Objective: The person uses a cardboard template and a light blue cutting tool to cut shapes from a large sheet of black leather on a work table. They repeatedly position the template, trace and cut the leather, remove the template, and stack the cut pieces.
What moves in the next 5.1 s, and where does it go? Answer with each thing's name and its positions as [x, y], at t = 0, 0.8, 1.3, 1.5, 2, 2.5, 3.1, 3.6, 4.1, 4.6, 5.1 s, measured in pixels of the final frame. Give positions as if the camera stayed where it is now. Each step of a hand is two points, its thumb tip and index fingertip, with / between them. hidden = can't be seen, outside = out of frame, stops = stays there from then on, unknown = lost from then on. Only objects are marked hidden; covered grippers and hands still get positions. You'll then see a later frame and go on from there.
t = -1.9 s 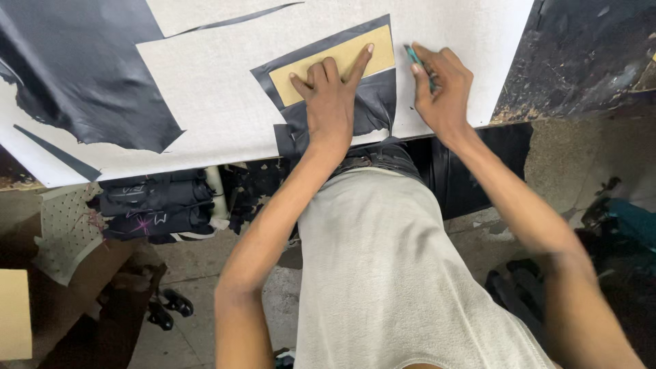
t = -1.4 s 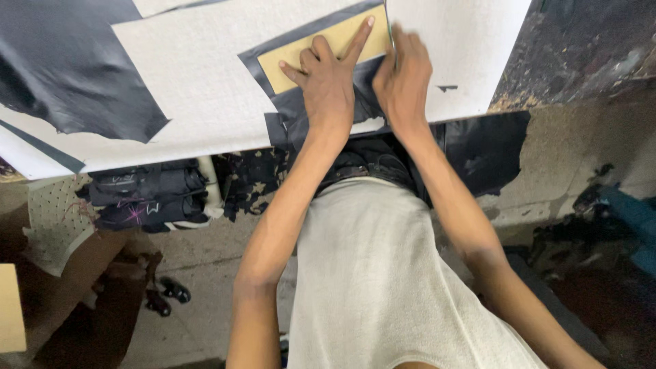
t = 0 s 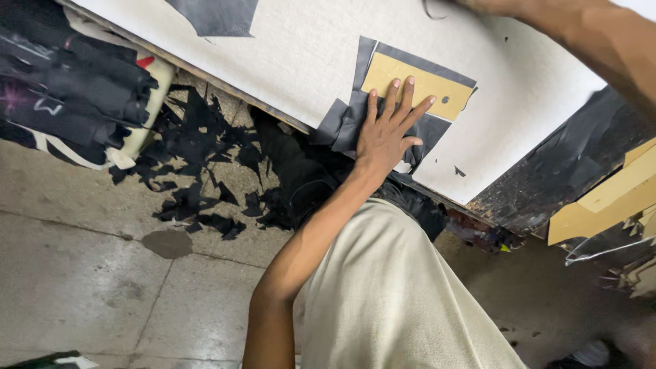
light blue cutting knife: hidden [497, 133] [598, 204] [545, 190] [441, 182] [465, 197] [467, 204] [506, 210] [463, 188] [441, 149] [426, 70]
rectangular cardboard template: [417, 87] [348, 51] [351, 102] [368, 97] [365, 104] [348, 110] [372, 165] [445, 157] [352, 79] outside outside
rectangular black leather piece: hidden [454, 120] [621, 180] hidden hidden hidden hidden hidden hidden hidden hidden
small ragged black leather remnant: [359, 128] [359, 128] [359, 128] [359, 128] [377, 149] [366, 149] hidden hidden hidden hidden hidden
broad black leather sheet: [213, 14] [213, 14] [213, 14] [213, 14] [213, 14] [213, 14] [213, 14] [213, 14] [213, 14] [213, 14] outside
left hand: [421, 144]/[433, 97] [421, 119]/[415, 117] [417, 156]/[409, 153] [428, 157]/[424, 147] [417, 150]/[412, 143] [419, 153]/[415, 143] [444, 212]/[442, 203] [439, 212]/[429, 200] [375, 191]/[373, 174] outside [267, 123]/[248, 124]
right hand: [444, 36]/[418, 31] [479, 132]/[487, 149] [611, 184]/[599, 190] [549, 190]/[527, 193] [438, 191]/[446, 176] [466, 205]/[468, 196] [459, 202]/[458, 186] [515, 194]/[510, 191] [472, 172]/[442, 168] [432, 132]/[410, 130] [401, 66]/[409, 73]

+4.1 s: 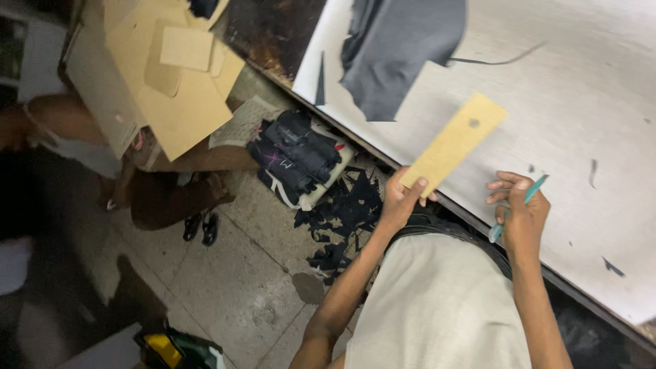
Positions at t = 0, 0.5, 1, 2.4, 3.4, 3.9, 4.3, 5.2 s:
light blue cutting knife: [521, 205] [475, 143] [466, 91] [602, 236] [640, 274] [636, 249] [655, 133] [617, 160]
rectangular cardboard template: [454, 144] [195, 91] [195, 91] hidden hidden hidden hidden hidden
broad black leather sheet: [400, 51] [400, 51] [423, 69] [511, 175] [506, 161] [505, 155] stops
left hand: [423, 181]/[428, 174] [229, 117]/[227, 115] [360, 120]/[349, 117] [430, 115]/[438, 106] [548, 196]/[546, 160] [435, 157]/[416, 126] [422, 166]/[427, 143] [414, 198]/[420, 195]
right hand: [524, 183]/[499, 184] [462, 125]/[455, 133] [449, 90]/[455, 95] [565, 213]/[580, 210] [638, 255]/[619, 243] [641, 234]/[613, 231] outside/[641, 115] unknown

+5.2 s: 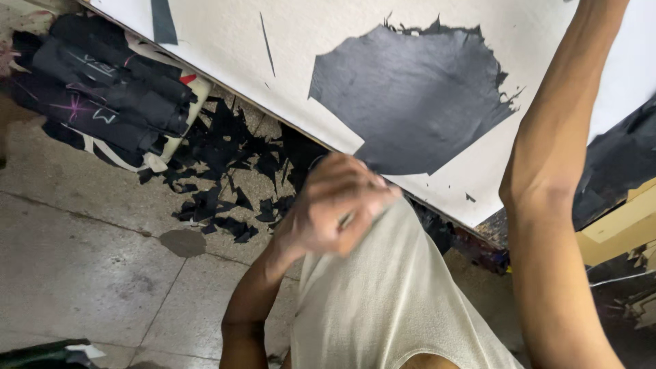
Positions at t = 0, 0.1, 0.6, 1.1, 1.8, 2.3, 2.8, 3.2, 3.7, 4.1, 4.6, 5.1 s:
light blue cutting knife: [504, 112] [501, 115] [487, 131] [488, 159] [485, 176] [443, 214] [483, 187] [482, 181] [414, 105] [446, 75] [496, 34] [459, 52]
curved cardboard template: hidden hidden [454, 110] [440, 132] [447, 136] [434, 133] [452, 132] [455, 131] [457, 108] [468, 97] [434, 100] [428, 99]
left hand: [374, 205]/[386, 205] [401, 304]/[423, 305] outside/[421, 339] [500, 319]/[514, 295] [399, 140]/[387, 112] [406, 136]/[390, 116] [389, 122]/[393, 115] [385, 120]/[389, 114] [402, 159]/[412, 114] [395, 149]/[415, 113] [391, 120]/[426, 96] [389, 118]/[431, 93]

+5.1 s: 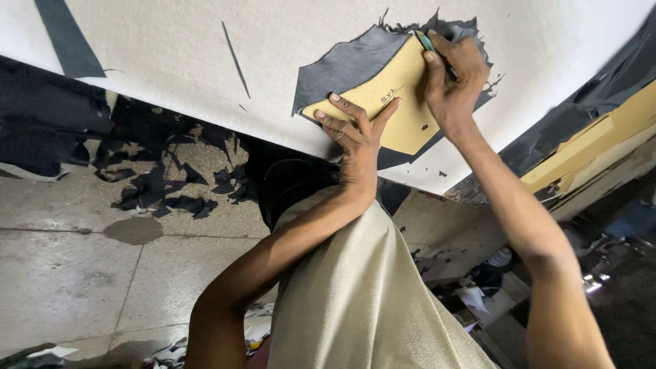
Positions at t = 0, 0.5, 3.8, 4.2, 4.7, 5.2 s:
light blue cutting knife: [428, 44] [484, 126] [407, 174] [478, 185] [438, 184] [449, 152]
broad black leather sheet: [354, 64] [354, 64] [354, 64] [354, 64] [354, 64] [365, 44]
curved cardboard template: [395, 100] [408, 111] [393, 138] [424, 137] [454, 165] hidden
left hand: [352, 124]/[399, 95] [377, 146]/[411, 100] [354, 81]/[360, 85] [357, 120]/[397, 79] [374, 154]/[377, 131] outside
right hand: [428, 53]/[429, 36] [481, 135]/[481, 121] [366, 170]/[365, 142] [442, 179]/[443, 158] [436, 182]/[435, 171] [431, 148]/[440, 143]

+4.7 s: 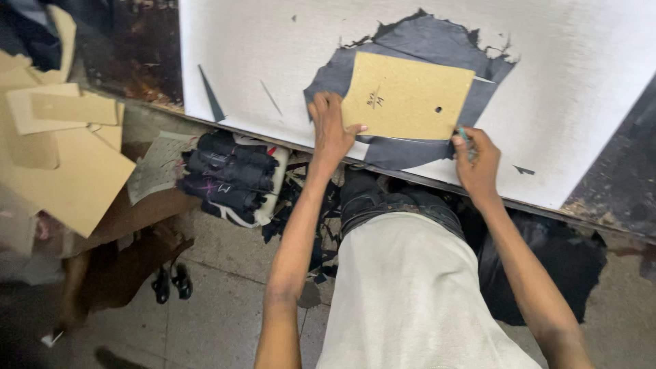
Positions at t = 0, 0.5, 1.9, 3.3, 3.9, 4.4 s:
light blue cutting knife: [465, 138] [470, 105] [487, 129] hidden [423, 103] [411, 100]
broad black leather sheet: [420, 46] [388, 81] [461, 26] [302, 61] [380, 112] [336, 134]
curved cardboard template: [405, 97] [9, 172] hidden hidden outside outside
curved black leather panel: hidden [399, 82] [415, 101] hidden hidden hidden
angular black leather offcut: hidden [327, 93] [376, 6] hidden hidden hidden
narrow black leather strip: hidden hidden hidden [377, 98] [402, 92] [361, 137]
left hand: [363, 127]/[343, 104] [108, 198]/[99, 194] [355, 35]/[362, 27] [287, 85]/[281, 83] [362, 138]/[367, 132] [233, 70]/[238, 56]
right hand: [456, 135]/[457, 128] [445, 110]/[457, 101] [480, 100]/[483, 97] unknown

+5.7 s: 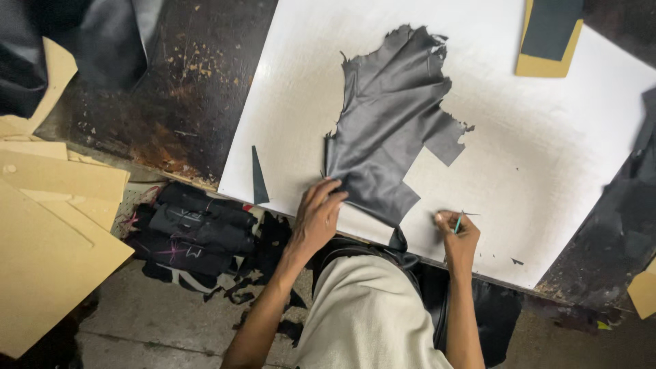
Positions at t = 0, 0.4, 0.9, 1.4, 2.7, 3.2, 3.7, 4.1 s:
light blue cutting knife: [458, 222] [434, 212] [426, 261] [477, 189] [548, 212] [508, 74] [494, 188] [484, 276]
jagged black leather hide: [395, 123] [406, 129] [409, 160] [330, 93] [431, 169] [388, 171] stops
tapered black leather piece: [551, 28] [551, 28] [551, 28] [551, 28] hidden hidden hidden [517, 198]
left hand: [342, 204]/[344, 193] [361, 179]/[349, 163] [403, 197]/[403, 169] [368, 178]/[302, 151] [381, 136]/[372, 107] [466, 214]/[473, 182] [348, 186]/[329, 162] [354, 180]/[341, 156]
right hand: [435, 216]/[439, 214] [409, 216]/[434, 207] [473, 218]/[436, 200] [471, 162]/[457, 165] [539, 199]/[539, 208] [497, 73]/[513, 65] unknown

